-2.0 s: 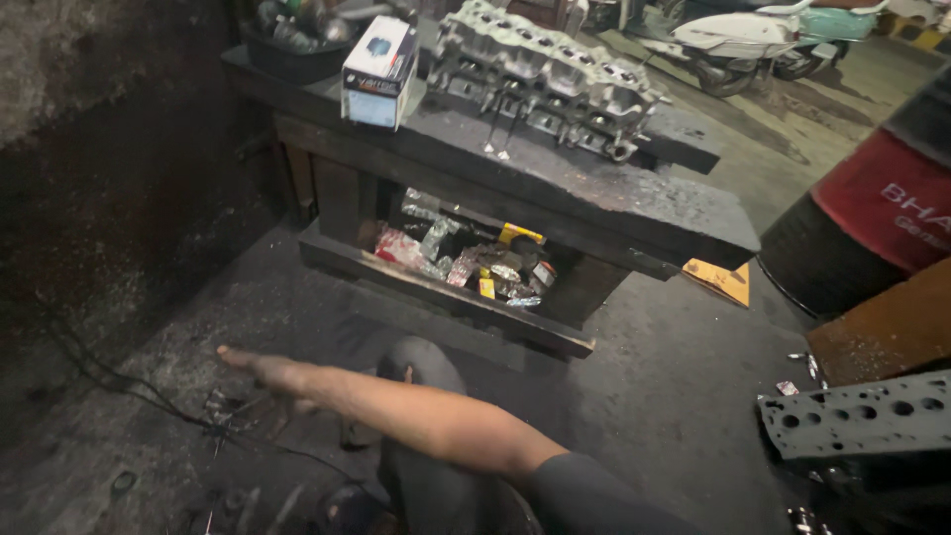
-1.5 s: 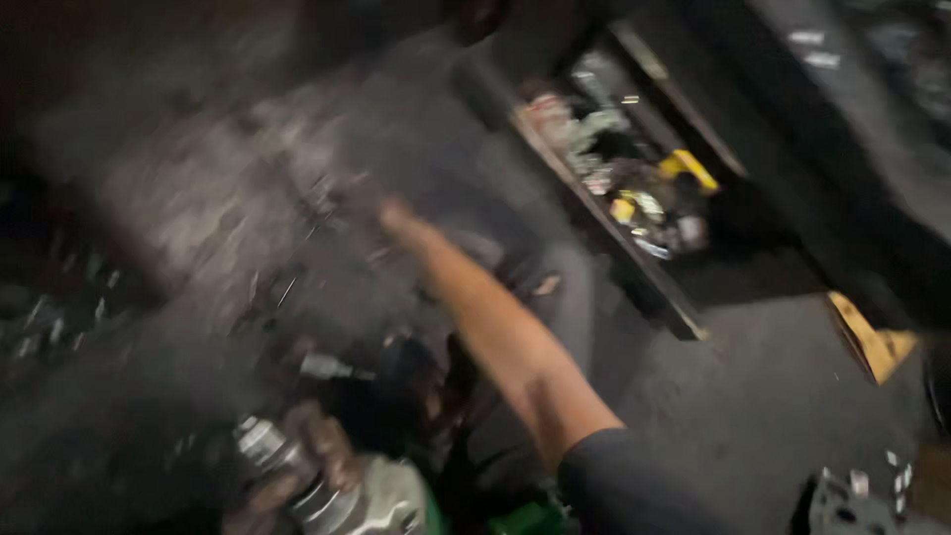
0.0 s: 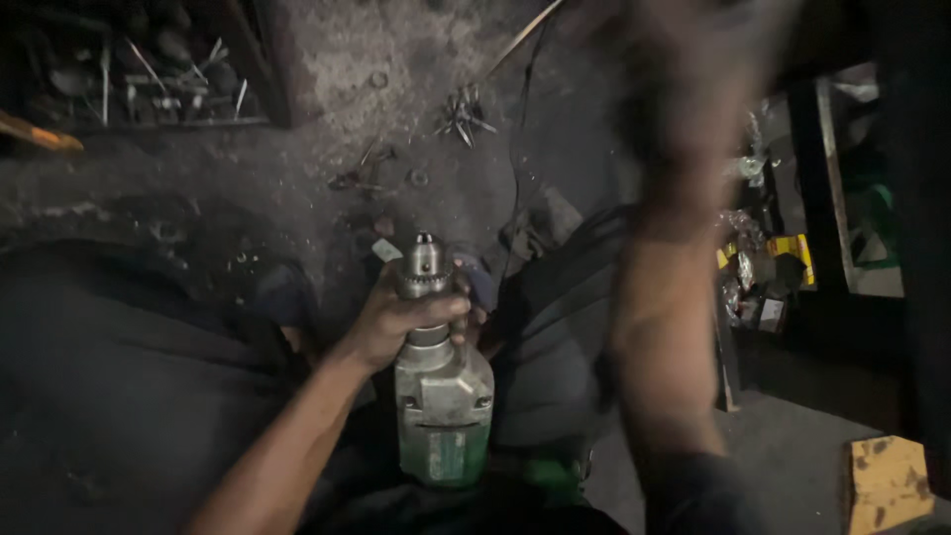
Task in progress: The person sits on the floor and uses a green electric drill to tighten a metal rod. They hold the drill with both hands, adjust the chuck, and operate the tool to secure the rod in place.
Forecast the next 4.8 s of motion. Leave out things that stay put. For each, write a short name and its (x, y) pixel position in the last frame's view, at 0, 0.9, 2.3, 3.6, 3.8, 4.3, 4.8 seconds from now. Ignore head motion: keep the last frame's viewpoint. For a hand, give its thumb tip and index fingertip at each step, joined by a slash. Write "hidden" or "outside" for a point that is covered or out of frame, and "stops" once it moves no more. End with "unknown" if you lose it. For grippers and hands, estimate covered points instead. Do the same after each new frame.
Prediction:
green electric drill: (443, 383) (422, 412) (401, 345) (398, 344) (405, 345) stops
metal engine valve rod: (526, 34) (409, 208) (265, 114) (283, 164) (291, 155) (311, 136) (325, 147)
left hand: (456, 307)/(461, 290) (447, 331)/(454, 316) (353, 224)/(356, 222) (344, 246)/(364, 243) (350, 249)/(370, 251) (360, 256)/(378, 238) (375, 246)/(383, 240)
right hand: (574, 28)/outside (426, 135)/(423, 107) (488, 428)/(478, 377) (484, 452)/(482, 381) (487, 432)/(474, 384) (487, 435)/(467, 384) (487, 423)/(474, 382)

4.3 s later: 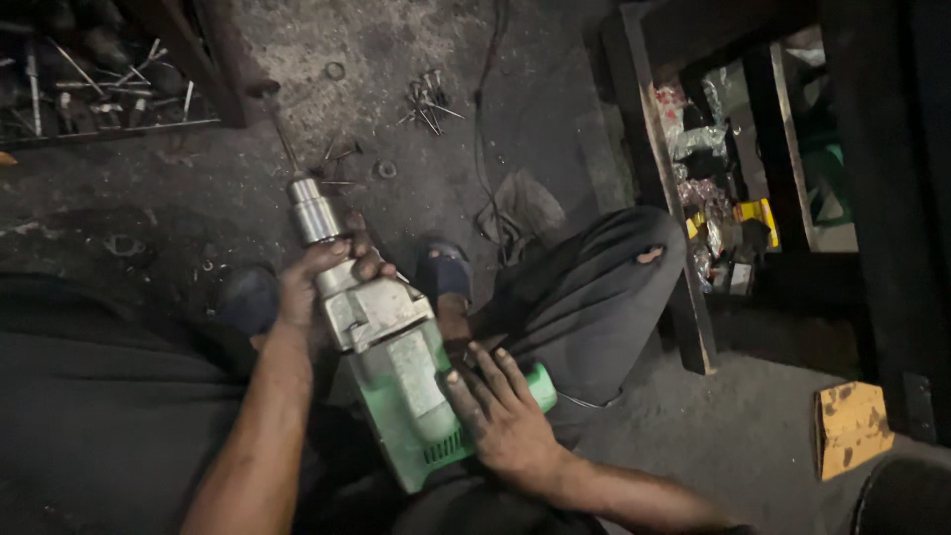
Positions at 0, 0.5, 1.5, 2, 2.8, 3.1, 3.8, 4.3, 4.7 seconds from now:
green electric drill: (386, 339) (392, 338) (386, 361) (422, 387) (428, 386) (430, 391) (425, 378) (407, 374) (398, 354)
metal engine valve rod: (281, 131) (297, 142) (329, 141) (402, 168) (422, 155) (431, 171) (421, 153) (376, 153) (338, 154)
piece of pale sandpaper: hidden hidden hidden (433, 145) (430, 151) (439, 176) (415, 142) (395, 173) hidden
left hand: (338, 252)/(357, 233) (354, 242)/(363, 236) (366, 296)/(386, 282) (417, 306)/(438, 297) (428, 315)/(447, 305) (428, 339)/(449, 324) (422, 312)/(443, 304) (400, 305)/(422, 293) (382, 307)/(398, 291)
right hand: (477, 426)/(455, 377) (477, 415)/(461, 373) (360, 235)/(368, 221) (425, 151)/(414, 126) (402, 167)/(405, 150) (412, 197)/(411, 182) (386, 151)/(396, 143) (387, 174)/(380, 188) (374, 282)/(382, 288)

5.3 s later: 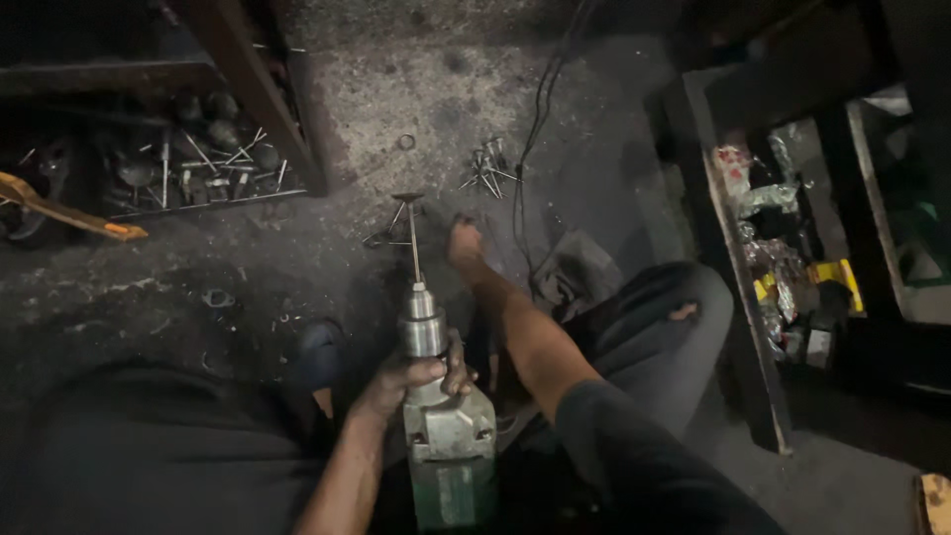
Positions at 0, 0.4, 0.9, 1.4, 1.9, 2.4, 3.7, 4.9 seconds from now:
green electric drill: (449, 427) (456, 452) (463, 465) (467, 466) (481, 458) (479, 432) (479, 441) (474, 429)
metal engine valve rod: (413, 238) (434, 247) (455, 256) (463, 256) (463, 251) (466, 240) (474, 240) (463, 235)
small round grinding stone: (462, 223) (465, 261) hidden outside (555, 477) (615, 512) (514, 497) (527, 461)
left hand: (439, 372)/(454, 357) (448, 385)/(468, 373) (457, 398)/(481, 384) (466, 396)/(487, 384) (480, 392)/(500, 366) (469, 369)/(486, 361) (475, 380)/(496, 368) (467, 364)/(494, 351)
right hand: (445, 219)/(451, 229) (463, 202)/(455, 197) (500, 211)/(431, 215) (504, 224)/(461, 188) (501, 211)/(467, 206) (494, 217)/(470, 219) (485, 220)/(469, 216) (482, 209)/(466, 211)

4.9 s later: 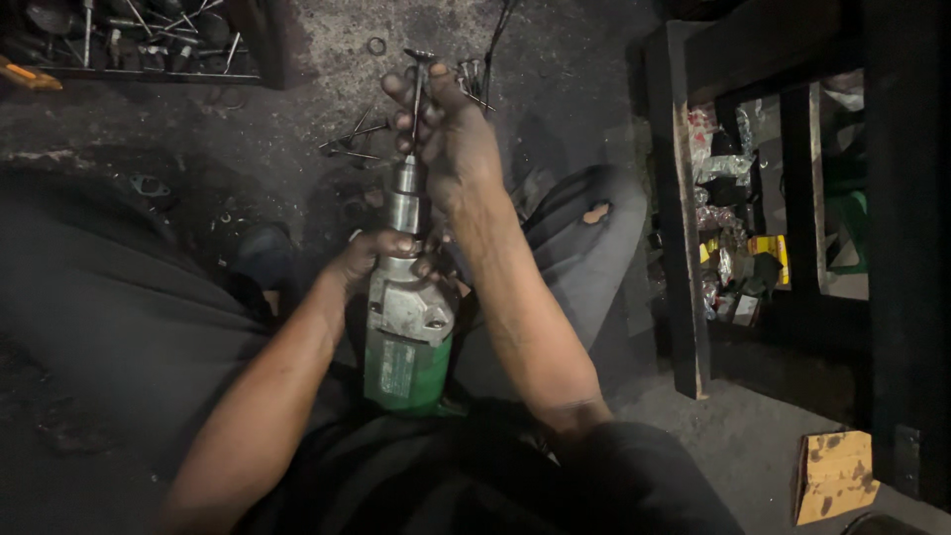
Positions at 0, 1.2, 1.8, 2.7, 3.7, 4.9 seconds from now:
right hand: (440, 69)/(423, 71) (438, 80)/(425, 82) (442, 76)/(428, 84) (450, 79)/(427, 77) (445, 83)/(417, 78) (396, 66)/(409, 97)

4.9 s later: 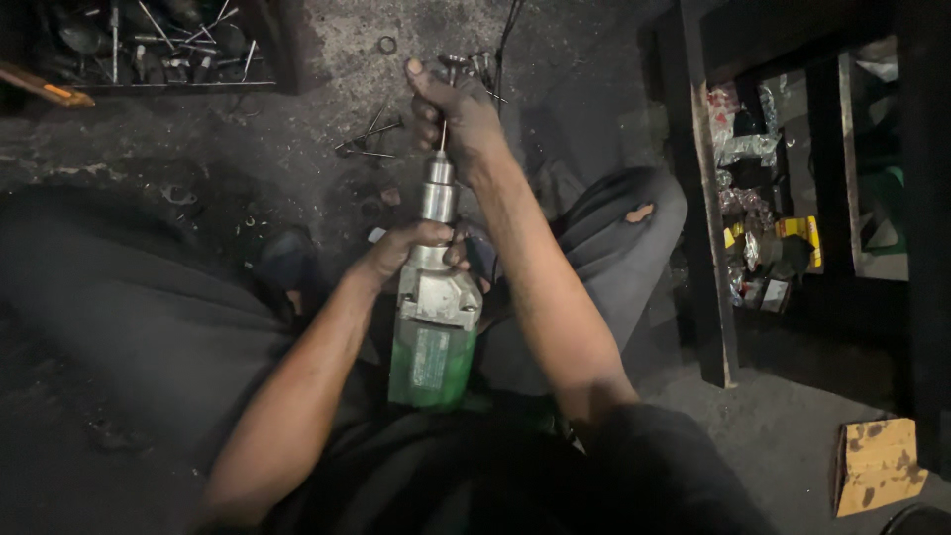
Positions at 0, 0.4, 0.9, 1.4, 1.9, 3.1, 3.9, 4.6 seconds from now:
metal engine valve rod: (449, 104) (457, 102) (457, 104) (459, 103) (459, 102) (461, 105) (466, 108) (472, 104)
right hand: (413, 66)/(426, 96) (433, 63)/(435, 92) (444, 69)/(441, 87) (434, 75)/(444, 85) (437, 84)/(447, 74) (427, 62)/(440, 91) (434, 79)/(449, 84) (436, 68)/(448, 90)

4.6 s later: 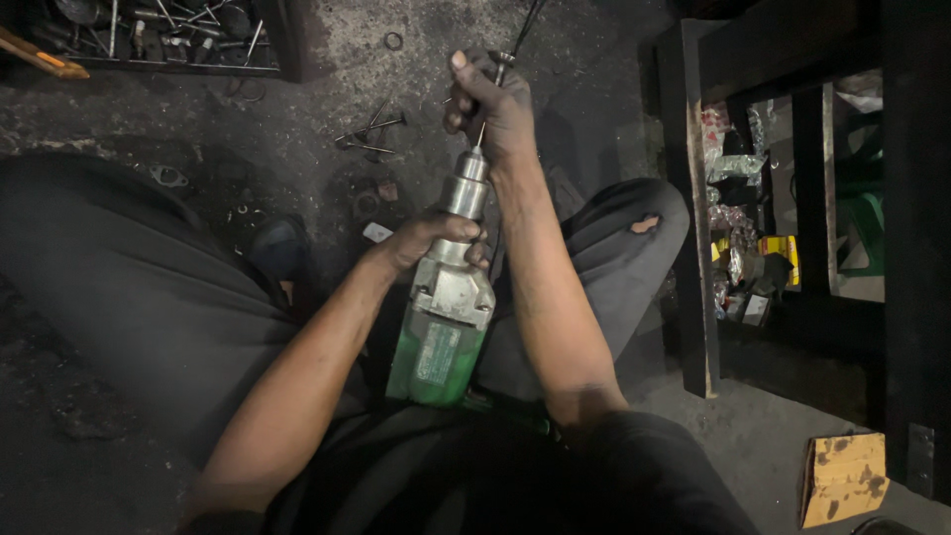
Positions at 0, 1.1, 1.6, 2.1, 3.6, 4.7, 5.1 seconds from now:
green electric drill: (452, 297) (449, 299) (450, 303) (450, 304) (435, 351) (425, 371) (422, 368)
metal engine valve rod: (492, 100) (493, 100) (495, 99) (494, 96) (461, 218) (446, 269) (445, 259)
small round grinding stone: hidden (493, 75) (495, 76) (491, 96) hidden (459, 172) (477, 171)
left hand: (469, 231)/(481, 233) (467, 236)/(483, 237) (467, 239)/(486, 237) (465, 241)/(485, 238) (437, 381)/(461, 349) (430, 394)/(457, 360) (426, 394)/(452, 358)
right hand: (460, 62)/(470, 85) (466, 76)/(477, 77) (463, 84)/(476, 77) (455, 100)/(472, 89) (434, 306)/outside (351, 216)/(366, 203) (360, 206)/(385, 201)

